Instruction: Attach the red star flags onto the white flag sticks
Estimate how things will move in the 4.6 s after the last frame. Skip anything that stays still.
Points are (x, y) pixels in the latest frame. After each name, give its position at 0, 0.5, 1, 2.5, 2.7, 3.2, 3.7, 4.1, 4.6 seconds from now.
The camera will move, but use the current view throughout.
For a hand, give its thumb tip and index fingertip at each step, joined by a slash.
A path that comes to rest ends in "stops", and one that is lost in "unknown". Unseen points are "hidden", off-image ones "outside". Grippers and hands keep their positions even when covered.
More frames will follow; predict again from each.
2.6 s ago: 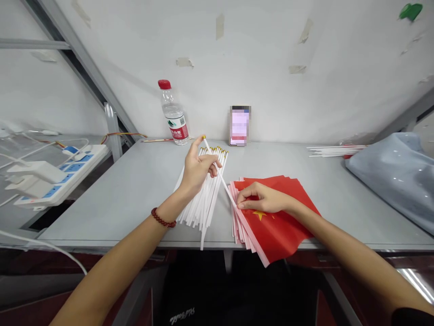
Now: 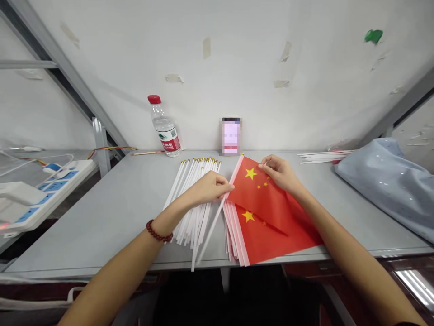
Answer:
red star flag: (261, 194) (245, 172) (249, 175) stops
white gold-tipped flag stick: (221, 206) (223, 195) (224, 199) stops
white gold-tipped flag stick: hidden hidden hidden (211, 171) (208, 166) (203, 161) (210, 170) (214, 174) (215, 174)
left hand: (235, 189)/(221, 198) (228, 188)/(218, 197) (215, 192)/(211, 196) (213, 161)/(216, 167) (212, 159)/(215, 165) (208, 158)/(210, 162) (211, 161)/(211, 166) (216, 164)/(217, 169) (218, 166)/(218, 170)
right hand: (258, 164)/(263, 169) (261, 166)/(262, 167) (239, 211)/(243, 198) (236, 205)/(243, 211) (237, 200)/(241, 207) (238, 199)/(240, 204) (236, 221)/(238, 220) (235, 222)/(239, 222) (236, 222)/(241, 223)

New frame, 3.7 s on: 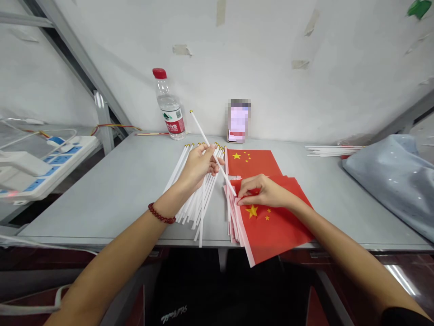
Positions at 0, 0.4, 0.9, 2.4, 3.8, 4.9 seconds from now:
red star flag: (275, 224) (276, 225) (277, 225) (278, 227) (250, 161) (252, 162)
white gold-tipped flag stick: (214, 155) (218, 159) (219, 159) (233, 192) (226, 180) (222, 180)
left hand: (215, 145)/(216, 150) (221, 148)/(221, 154) (222, 151)/(222, 155) (219, 147)/(215, 138) (231, 169)/(227, 172) (214, 171)/(208, 175)
right hand: (238, 206)/(240, 205) (237, 207)/(241, 207) (238, 207)/(242, 208) (240, 199)/(246, 206) (256, 164)/(261, 148) (245, 178)/(243, 177)

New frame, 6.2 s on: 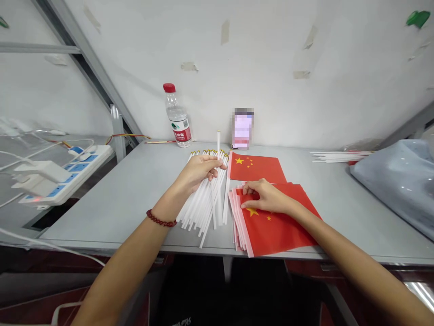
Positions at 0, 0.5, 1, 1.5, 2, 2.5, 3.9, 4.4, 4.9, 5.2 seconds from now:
red star flag: (277, 221) (277, 223) (278, 225) (279, 225) (280, 225) (280, 226) (278, 231) (279, 232) stops
white gold-tipped flag stick: (219, 177) (216, 162) (219, 159) (223, 158) (225, 157) (226, 156) (226, 161) (226, 160) (225, 157) (224, 162)
left hand: (223, 162)/(223, 164) (220, 151)/(218, 153) (229, 160)/(227, 161) (231, 161)/(232, 168) (235, 163)/(235, 169) (236, 163)/(233, 171) (236, 168)/(228, 176) (239, 167)/(229, 175) (237, 165)/(228, 174) (235, 166)/(227, 175)
right hand: (241, 206)/(247, 198) (238, 209)/(248, 201) (237, 207)/(252, 202) (241, 205)/(239, 207) (242, 206)/(241, 208) (241, 207)/(240, 209) (242, 204)/(241, 211) stops

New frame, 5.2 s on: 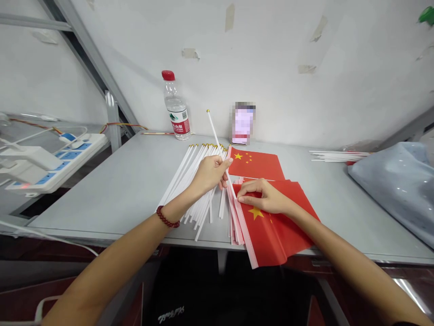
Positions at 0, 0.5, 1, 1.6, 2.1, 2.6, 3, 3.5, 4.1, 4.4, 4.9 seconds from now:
white gold-tipped flag stick: (222, 156) (224, 146) (223, 148) (221, 151) (219, 148) (218, 146) (225, 160) (228, 159) (229, 157) (229, 155) (229, 151)
left hand: (234, 160)/(225, 169) (239, 157)/(227, 167) (234, 157)/(233, 168) (236, 159)/(224, 169) (236, 164)/(230, 163) (236, 162)/(227, 160) (238, 170)/(235, 166) (240, 173)/(238, 169) stops
right hand: (239, 199)/(240, 207) (238, 200)/(240, 207) (239, 199)/(241, 206) (237, 198)/(239, 205) (238, 198)/(241, 205) (239, 199)/(241, 204) (238, 207)/(239, 207) (239, 207)/(241, 207) (239, 208)/(241, 209) (240, 206)/(241, 208) (238, 204)/(240, 207)

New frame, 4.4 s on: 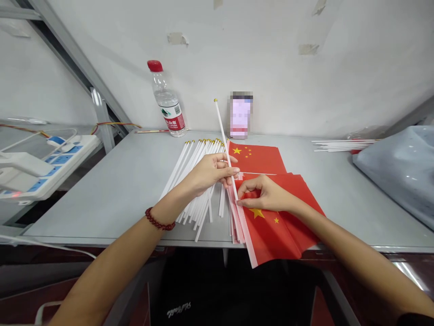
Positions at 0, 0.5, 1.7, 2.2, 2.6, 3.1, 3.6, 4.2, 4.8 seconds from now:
red star flag: (271, 227) (272, 226) (275, 226) (273, 224) (276, 233) (269, 233) (272, 213) (273, 211) (275, 192)
white gold-tipped flag stick: (227, 150) (225, 146) (223, 137) (224, 146) (226, 167) (238, 198) (244, 222) (250, 238) (240, 185)
left hand: (240, 170)/(237, 164) (240, 168)/(235, 165) (241, 166)/(234, 164) (240, 174)/(241, 169) (221, 146)/(208, 135) (238, 170)/(233, 153) (242, 177)/(247, 173) (245, 181)/(246, 165) (242, 197)/(235, 204)
right hand: (240, 204)/(241, 206) (238, 202)/(241, 205) (239, 194)/(242, 199) (239, 191)/(246, 197) (239, 205)/(245, 207) (239, 200)/(246, 204) (244, 180)/(249, 187) (243, 178)/(248, 185) (279, 143)/(280, 150)

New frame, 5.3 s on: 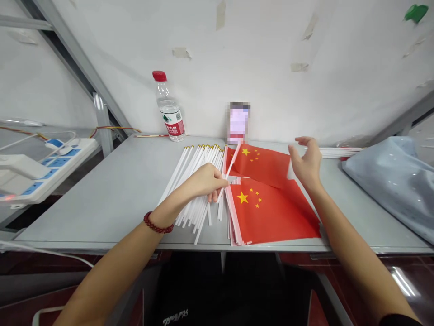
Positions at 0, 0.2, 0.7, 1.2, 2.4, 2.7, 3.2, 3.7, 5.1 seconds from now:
white gold-tipped flag stick: (229, 172) (224, 177) (224, 180) (226, 181) hidden hidden hidden hidden hidden
red star flag: (270, 213) (270, 213) (270, 213) (270, 213) (270, 219) (271, 224) stops
white gold-tipped flag stick: hidden hidden hidden (210, 191) (212, 158) (212, 150) (213, 149) (214, 151) (215, 157)
left hand: (230, 186)/(221, 194) (227, 189)/(217, 197) (225, 185)/(217, 194) (217, 176)/(209, 181) (218, 147)/(217, 158) (224, 149)/(222, 158) stops
right hand: (290, 146)/(295, 141) (274, 154)/(276, 150) (250, 180)/(252, 179) (236, 206)/(239, 189) (238, 193)/(235, 195) (239, 201)/(235, 204) stops

